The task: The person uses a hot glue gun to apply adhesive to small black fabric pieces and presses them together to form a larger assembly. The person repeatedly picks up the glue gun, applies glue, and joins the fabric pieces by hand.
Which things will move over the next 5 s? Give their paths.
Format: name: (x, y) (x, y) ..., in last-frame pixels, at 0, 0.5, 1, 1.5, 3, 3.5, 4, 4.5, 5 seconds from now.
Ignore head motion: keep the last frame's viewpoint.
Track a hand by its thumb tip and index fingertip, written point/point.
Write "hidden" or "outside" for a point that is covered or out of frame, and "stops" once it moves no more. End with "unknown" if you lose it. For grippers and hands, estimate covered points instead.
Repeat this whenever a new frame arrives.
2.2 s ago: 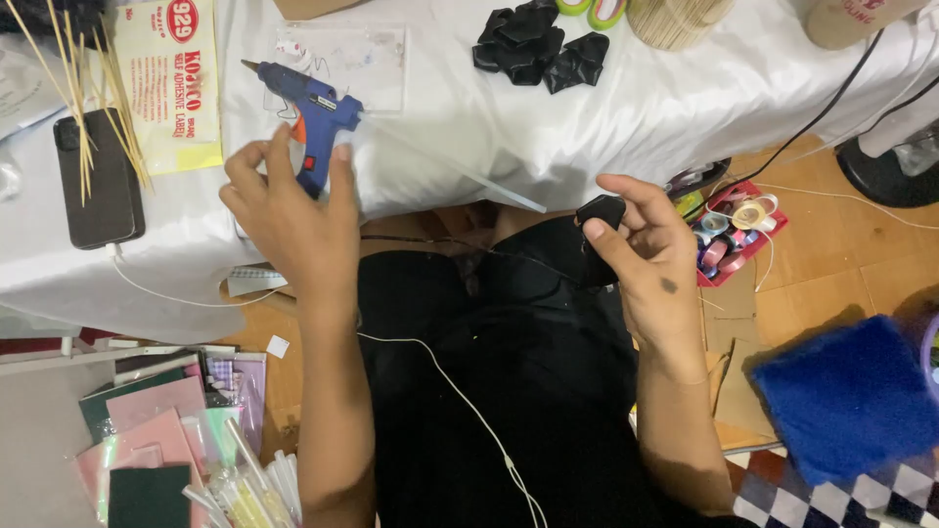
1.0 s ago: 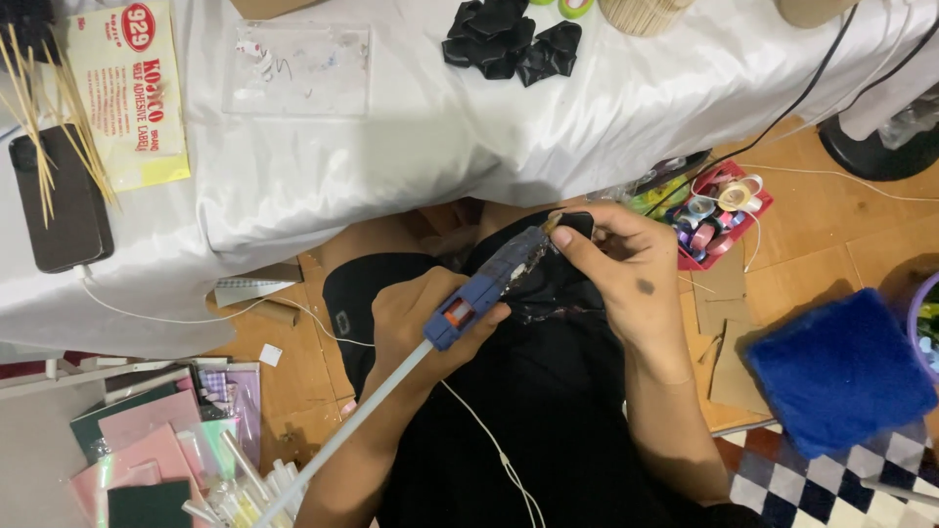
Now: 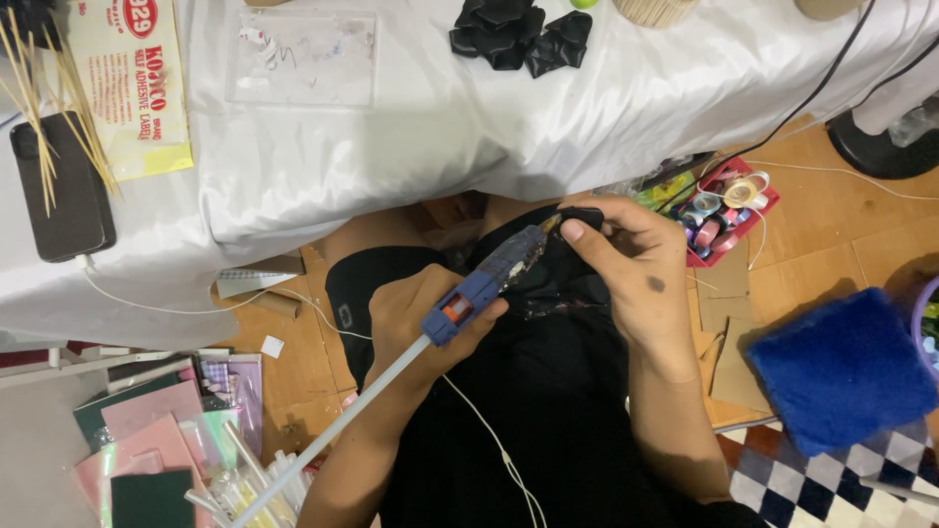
blue hot glue gun: (481, 285) (306, 123) (296, 107) stops
strip of joined black fabric petals: (578, 232) (602, 235) (615, 231) (609, 232) (583, 233) (683, 261) (699, 298) (596, 308) (517, 297)
black fabric petal: hidden hidden hidden (424, 45) (454, 103) (531, 120) (539, 186) (553, 291) (469, 289)
black fabric petal: hidden hidden hidden (447, 49) (391, 79) stops
left hand: (503, 292)/(470, 297) (325, 153)/(285, 140) (408, 95)/(398, 62) (429, 54)/(424, 37) (457, 132)/(444, 127) (525, 129)/(519, 108) (543, 200)/(508, 207) (560, 305)/(548, 295) (477, 297)/(466, 291)
right hand: (556, 218)/(561, 201) (600, 204)/(591, 183) (612, 202)/(603, 174) (603, 205)/(592, 185) (574, 212)/(565, 198) (673, 265)/(652, 237) (691, 301)/(669, 273) (581, 315)/(568, 289) (504, 311)/(486, 295)

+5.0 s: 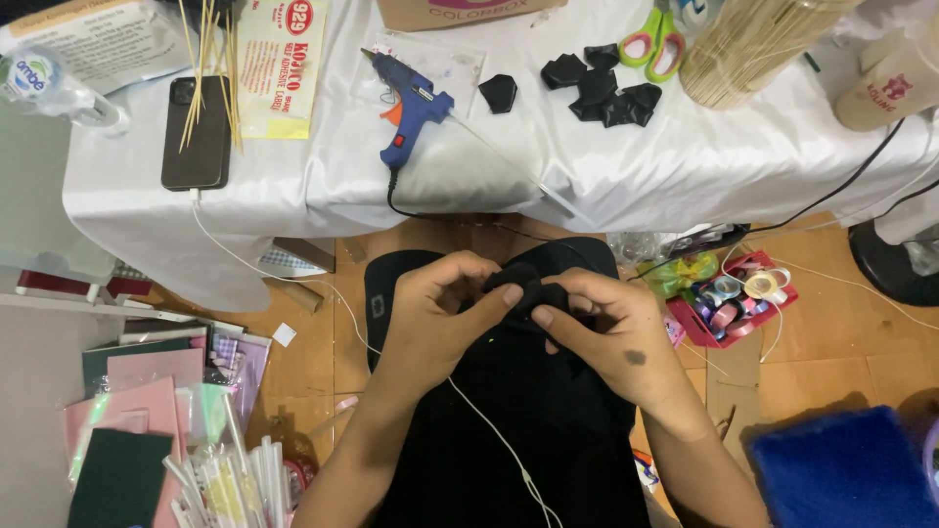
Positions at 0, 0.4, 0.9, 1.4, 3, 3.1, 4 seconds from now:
blue hot glue gun: (412, 100) (412, 100) (412, 100) (412, 100) (344, 361) (547, 397) (702, 466)
strip of joined black fabric petals: (555, 301) (550, 292) (553, 292) (555, 285) (682, 392) (723, 405) (747, 445)
left hand: (519, 291)/(510, 285) (521, 285)/(513, 272) (529, 285)/(487, 247) (530, 284)/(496, 210) (363, 365)/(357, 350) (519, 430)/(505, 386) (664, 485)/(616, 436)
right hand: (540, 312)/(526, 293) (539, 304)/(528, 280) (549, 305)/(561, 240) (539, 302)/(566, 221) (666, 407)/(647, 371) (701, 416)/(692, 388) (731, 436)/(730, 422)

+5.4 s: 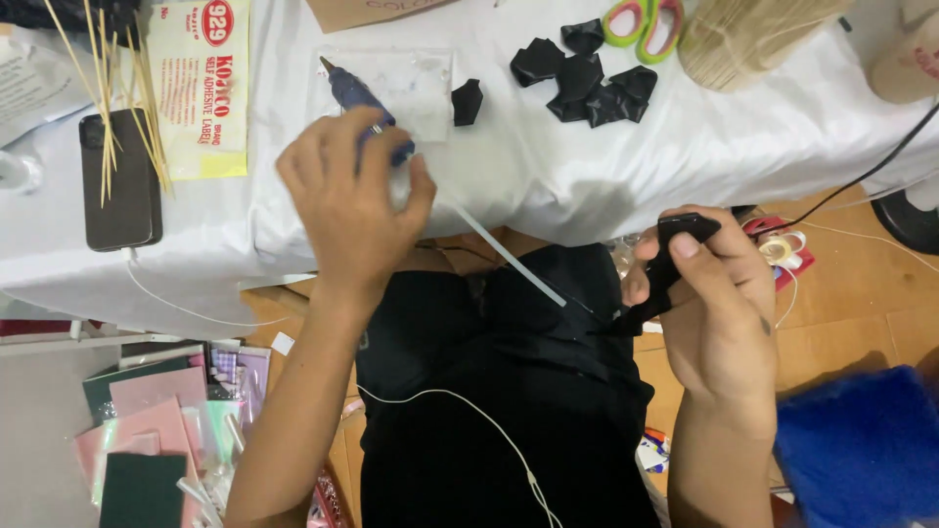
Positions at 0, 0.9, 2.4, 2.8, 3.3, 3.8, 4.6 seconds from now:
strip of joined black fabric petals: (663, 267) (583, 287) (564, 278) (571, 279) (550, 274) (559, 255) (576, 247)
black fabric petal: (467, 101) (507, 207) (512, 247) (521, 245) (542, 247) hidden hidden
left hand: (408, 146)/(395, 131) (514, 214)/(535, 204) (545, 262)/(554, 204) (545, 254)/(528, 164) (550, 266)/(523, 303) (549, 275)/(552, 246) (436, 189)/(458, 199)
right hand: (677, 245)/(666, 230) (571, 267)/(555, 258) (549, 277)/(563, 249) (553, 278)/(578, 248) (585, 272)/(587, 213) (584, 230)/(556, 225) (596, 206)/(569, 192)

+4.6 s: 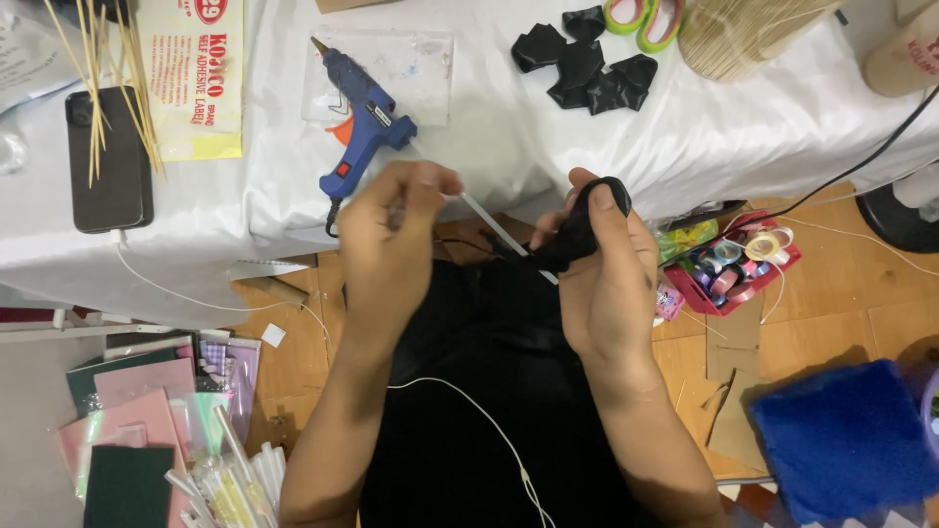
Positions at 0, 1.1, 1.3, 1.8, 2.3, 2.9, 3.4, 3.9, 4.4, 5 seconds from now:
blue hot glue gun: (370, 113) (339, 115) (386, 183) (486, 285) (482, 279) (381, 116) (372, 89) stops
strip of joined black fabric petals: (578, 232) (602, 240) (573, 232) (565, 242) (562, 244) (644, 232) (695, 244) (642, 229) (568, 213) (572, 216)
black fabric petal: (538, 47) (538, 47) (538, 47) (538, 47) (538, 47) (538, 47) (538, 47) (500, 35) (453, 49) (544, 144)
black fabric petal: hidden hidden hidden hidden hidden hidden hidden (521, 57) (413, 47) (413, 47)
left hand: (439, 171)/(460, 183) (355, 150)/(324, 127) (408, 206)/(391, 208) (507, 292)/(476, 278) (501, 289)/(469, 279) (393, 165)/(360, 123) (518, 100)/(516, 98) (488, 50)/(486, 10) (465, 45)/(456, 50) (535, 137)/(533, 125)
right hand: (599, 190)/(571, 177) (595, 201)/(589, 193) (560, 199)/(557, 198) (548, 207)/(544, 202) (548, 203)/(544, 202) (647, 192)/(639, 186) (706, 200)/(694, 192) (637, 191)/(624, 187) (552, 175)/(542, 171) (554, 175)/(545, 169)

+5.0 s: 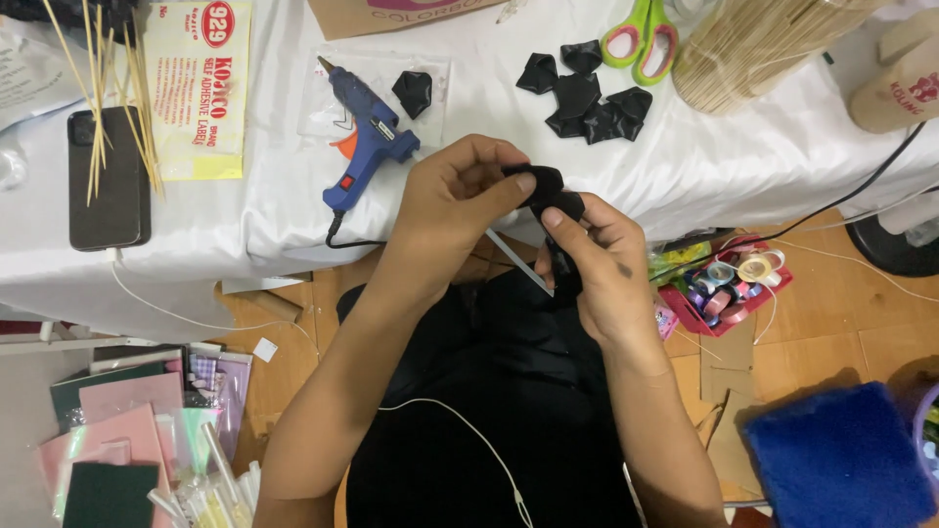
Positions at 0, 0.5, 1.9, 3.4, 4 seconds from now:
strip of joined black fabric petals: (565, 252) (566, 257) (549, 243) (638, 312) (663, 284)
left hand: (529, 179)/(528, 167) (537, 193)/(526, 179) (542, 214)/(548, 252) (469, 225)/(477, 228) (495, 253)/(516, 283)
right hand: (547, 212)/(539, 206) (548, 221)/(541, 224) (594, 230)/(603, 203) (724, 250)/(699, 279) (751, 229)/(759, 231)

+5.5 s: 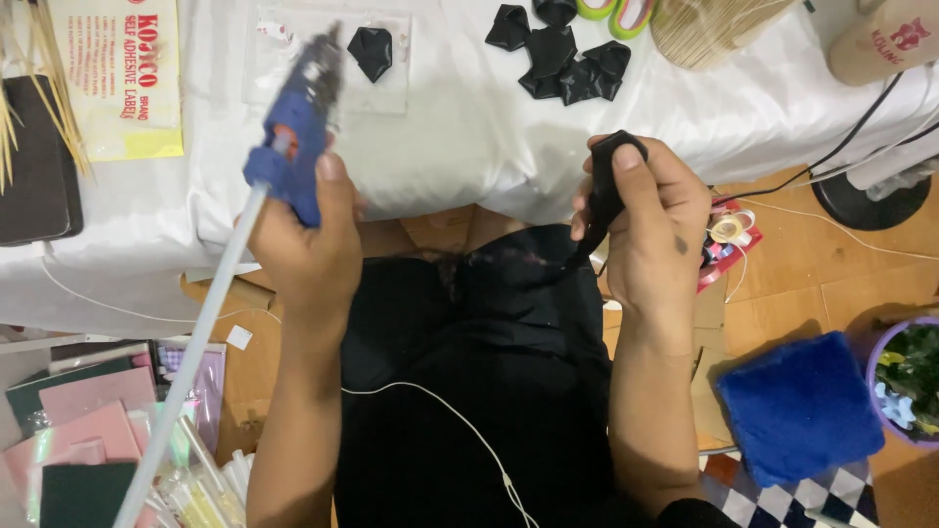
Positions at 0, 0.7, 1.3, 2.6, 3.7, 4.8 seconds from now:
blue hot glue gun: (298, 129) (487, 261) (475, 252) (287, 105) stops
strip of joined black fabric petals: (603, 198) (570, 231) (574, 224) (615, 242) (561, 274) (558, 231)
black fabric petal: (370, 51) (370, 51) (370, 51) (338, 26) (508, 209) (550, 183)
left hand: (333, 162)/(311, 138) (499, 277)/(467, 254) (481, 268)/(452, 258) (362, 65)/(360, 53) (520, 216)/(523, 196) (551, 219)/(555, 206)
right hand: (621, 152)/(589, 153) (555, 185)/(548, 170) (557, 179)/(551, 167) (618, 194)/(607, 187) (536, 236)/(523, 240) (542, 182)/(540, 181)

